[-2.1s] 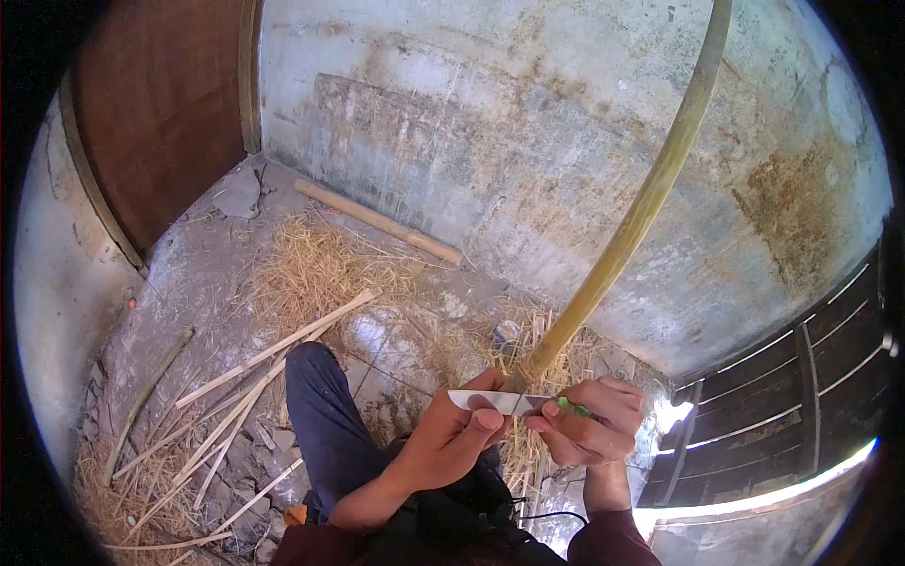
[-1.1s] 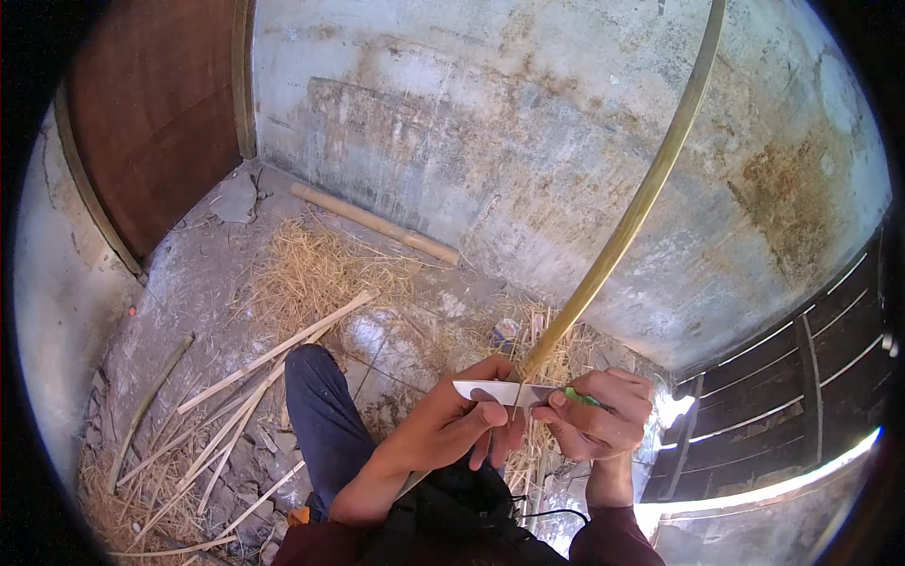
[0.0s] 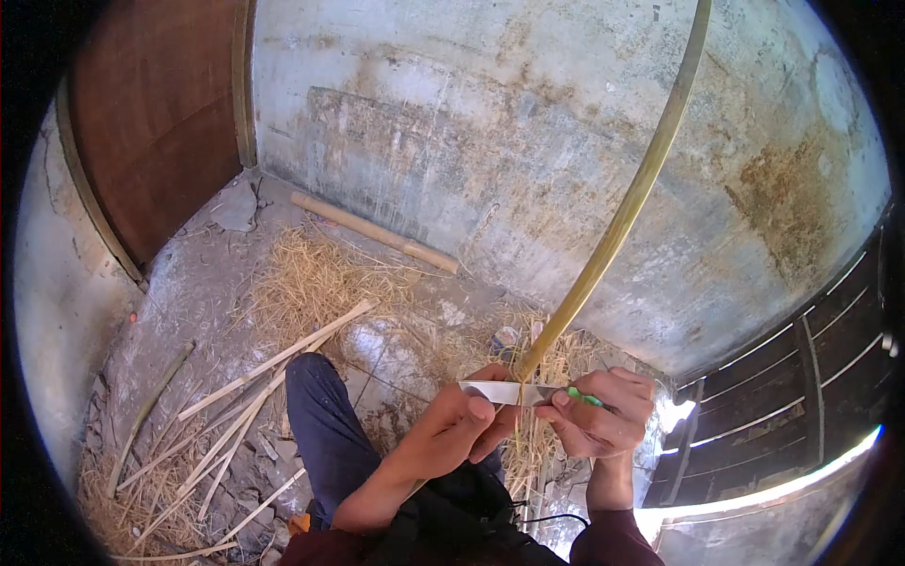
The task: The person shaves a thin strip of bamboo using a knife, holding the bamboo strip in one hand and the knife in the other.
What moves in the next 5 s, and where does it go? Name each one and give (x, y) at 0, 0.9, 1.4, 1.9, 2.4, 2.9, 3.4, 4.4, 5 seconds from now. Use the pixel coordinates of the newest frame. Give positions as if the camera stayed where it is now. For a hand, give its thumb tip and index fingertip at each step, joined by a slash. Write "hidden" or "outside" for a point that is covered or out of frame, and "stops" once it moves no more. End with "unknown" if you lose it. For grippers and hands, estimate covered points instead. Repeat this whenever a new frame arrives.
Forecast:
long bamboo strip: (608, 246) (596, 242) (597, 250) (599, 253) (593, 252) (593, 251) (604, 245) (580, 242) (529, 243)
green-handled knife: (532, 395) (557, 371) (523, 386) (522, 391) (526, 380) (521, 376) (541, 354) (637, 249) (512, 340)
left hand: (484, 405)/(510, 417) (484, 402)/(516, 401) (494, 409)/(511, 404) (489, 394)/(506, 394) (493, 377)/(499, 427) (527, 414)/(510, 406) (525, 408)/(503, 412) (514, 388)/(502, 386) (473, 365)/(489, 372)
right hand: (530, 413)/(562, 407) (552, 389)/(580, 387) (521, 407)/(551, 400) (519, 407)/(545, 398) (528, 398)/(555, 399) (527, 396)/(555, 388) (549, 376)/(585, 380) (638, 270)/(651, 280) (522, 360)/(542, 350)

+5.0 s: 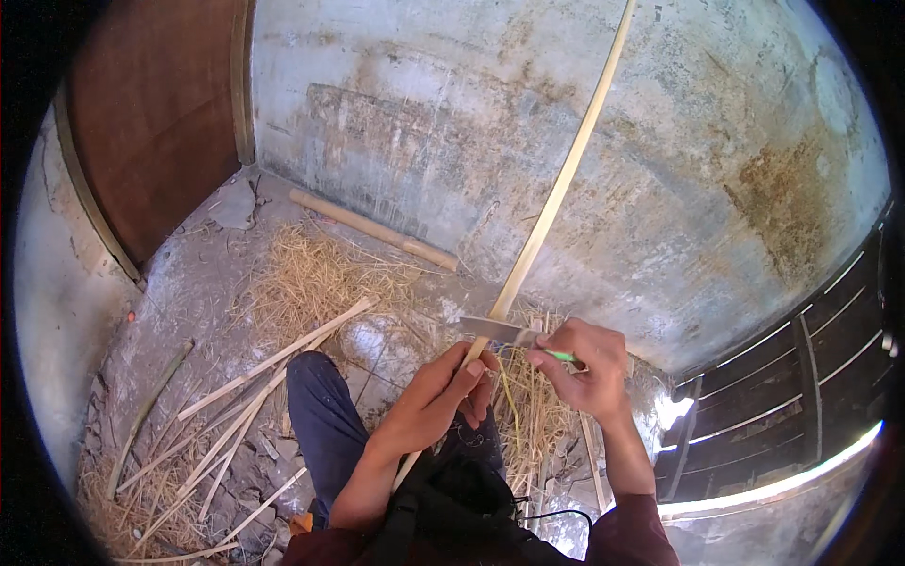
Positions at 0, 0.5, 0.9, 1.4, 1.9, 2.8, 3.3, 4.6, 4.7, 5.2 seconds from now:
green-handled knife: (519, 337) (502, 366) (513, 353) (507, 348) (539, 358) (538, 347) (539, 340) (524, 339) (513, 339) (522, 354)
left hand: (480, 362)/(495, 368) (464, 377)/(491, 393) (457, 377)/(483, 403) (468, 384)/(491, 402) (453, 377)/(476, 399) (461, 377)/(469, 408) (465, 378)/(467, 409) (488, 387)/(491, 390) (493, 394)/(497, 386) (487, 382)/(493, 370)
right hand: (529, 357)/(548, 347) (507, 389)/(532, 373) (510, 373)/(542, 356) (510, 367)/(530, 347) (550, 380)/(565, 367) (553, 364)/(568, 361) (559, 353)/(573, 351) (533, 363)/(550, 345) (525, 363)/(542, 347) (521, 373)/(550, 358)

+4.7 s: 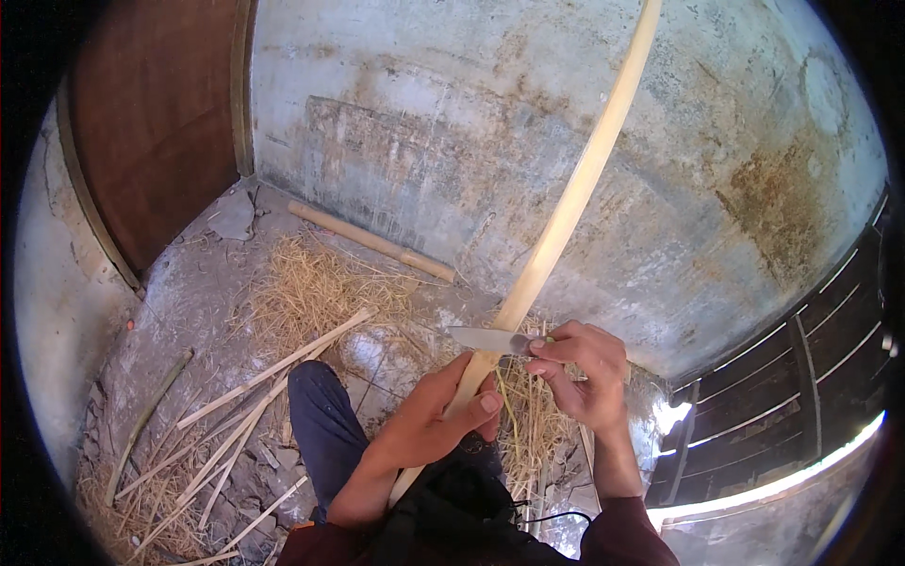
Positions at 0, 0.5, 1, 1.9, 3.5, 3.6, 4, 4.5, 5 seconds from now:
long bamboo strip: (547, 249) (538, 249) (560, 250) (571, 247) (598, 243) (599, 241) (582, 229) (604, 238) (600, 235)
green-handled knife: (513, 344) (522, 358) (536, 350) (536, 346) (554, 320) (555, 319) (539, 317) (630, 227) (682, 125)
left hand: (495, 395)/(498, 389) (489, 384)/(494, 374) (509, 379)/(509, 362) (498, 339)/(493, 399) (517, 359)/(524, 392) (518, 357)/(524, 393) (500, 350)/(507, 396) (519, 362)/(510, 408) (516, 353)/(512, 400)
right hand: (525, 367)/(540, 352) (521, 376)/(549, 361) (527, 365)/(562, 350) (524, 367)/(565, 359) (538, 345)/(580, 342) (541, 341)/(582, 336) (549, 337)/(574, 332) (634, 252)/(647, 248) (689, 154)/(691, 160)

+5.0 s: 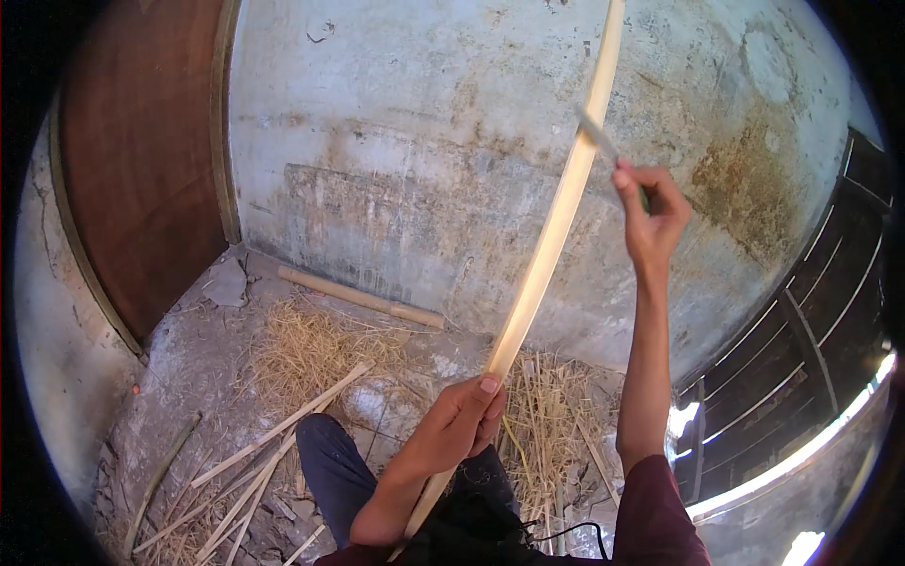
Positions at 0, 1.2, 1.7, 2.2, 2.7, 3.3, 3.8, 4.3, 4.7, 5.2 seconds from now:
long bamboo strip: (544, 262) (364, 198) (324, 195) (318, 198) (333, 190) (336, 185) (331, 182) (271, 187) (173, 156) (201, 136)
green-handled knife: (607, 147) (588, 379) (559, 373) (546, 373) (539, 371) (532, 366) (530, 364) (537, 371) (562, 387) (586, 409)
left hand: (486, 375)/(491, 416) (338, 312)/(367, 329) (292, 310)/(318, 327) (282, 321)/(310, 337) (287, 324)/(316, 340) (283, 325)/(314, 343) (279, 319)/(310, 335) (255, 266)/(283, 276) (160, 220)/(188, 229) (224, 288)/(264, 300)
right hand: (616, 172)/(621, 176) (585, 391)/(589, 381) (552, 386)/(556, 377) (539, 384)/(545, 372) (532, 382)/(537, 369) (528, 382)/(534, 367) (528, 377)/(534, 363) (532, 386)/(537, 369) (558, 404)/(564, 389) (583, 422)/(587, 408)

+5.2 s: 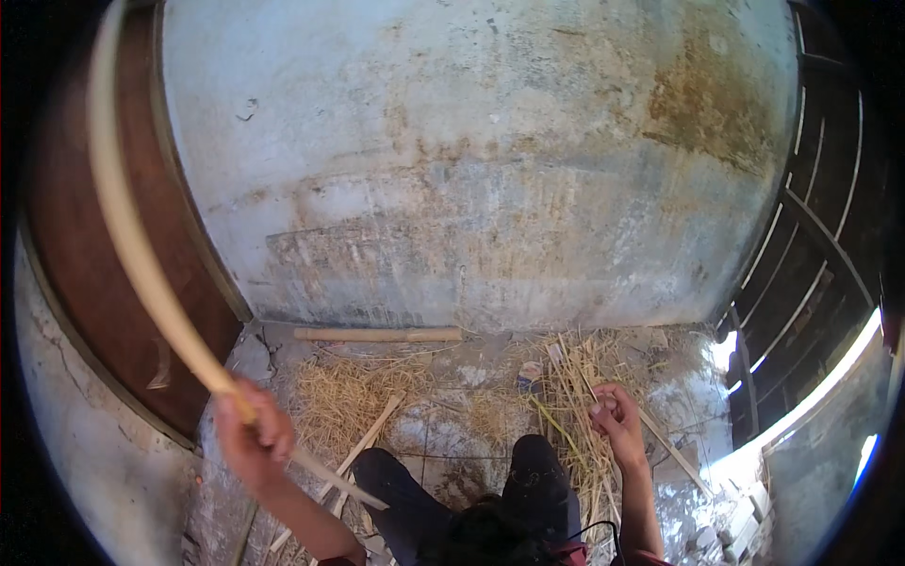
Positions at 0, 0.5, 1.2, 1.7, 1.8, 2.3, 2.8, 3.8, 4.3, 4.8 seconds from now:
long bamboo strip: (156, 290) (478, 285) (515, 282) (486, 287) (490, 282) (534, 285) (566, 305) (530, 337) (536, 312) (542, 289)
green-handled knife: (593, 395) (603, 395) (484, 389) (452, 393) (458, 395) (490, 404) (507, 405) (561, 333) (508, 379) (518, 392)
left hand: (217, 394)/(249, 393) (449, 403)/(469, 410) (456, 406)/(483, 411) (442, 406)/(458, 401) (445, 407)/(463, 406) (485, 420)/(489, 403) (523, 432)/(511, 430) (503, 420)/(490, 417) (510, 427)/(494, 419) (517, 413)/(497, 393)
right hand: (593, 409)/(594, 394) (606, 398)/(609, 383) (501, 412)/(506, 391) (474, 410)/(475, 397) (477, 411)/(481, 399) (504, 421)/(512, 405) (521, 418)/(533, 407) (560, 351)/(575, 355) (519, 394)/(527, 381) (534, 402)/(539, 386)

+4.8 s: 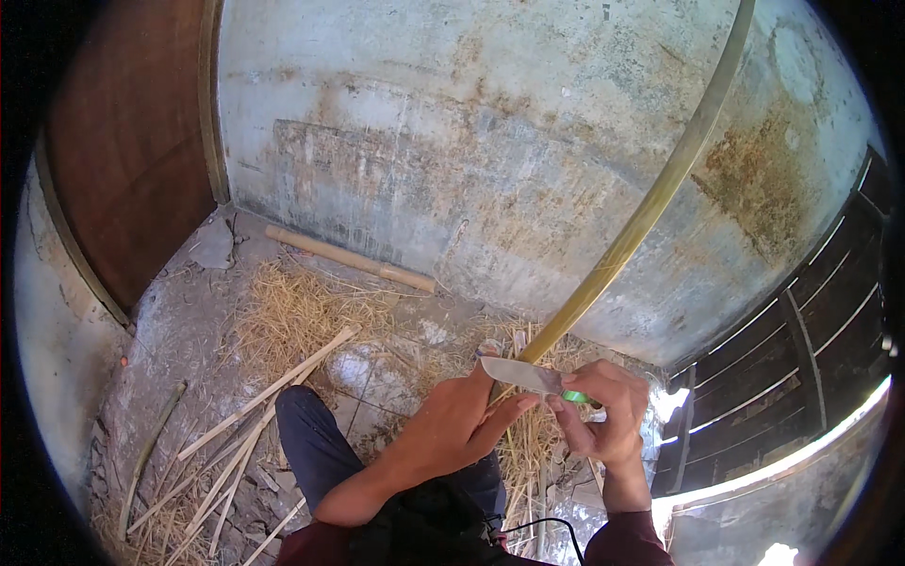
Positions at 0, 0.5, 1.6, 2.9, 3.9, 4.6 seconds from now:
long bamboo strip: (601, 276) (562, 270) (538, 271) (471, 241) (464, 259) (466, 250)
green-handled knife: (540, 379) (546, 372) (472, 357) (458, 290) (460, 288) (469, 267)
left hand: (528, 402)/(508, 372) (510, 370)/(499, 346) (468, 377)/(461, 367) (451, 303)/(439, 301) (453, 300)/(445, 292) (448, 305)/(437, 301)
right hand: (550, 395)/(571, 381) (549, 392)/(573, 374) (478, 372)/(493, 364) (454, 288)/(466, 289) (471, 293)/(472, 287) (461, 263)/(470, 248)

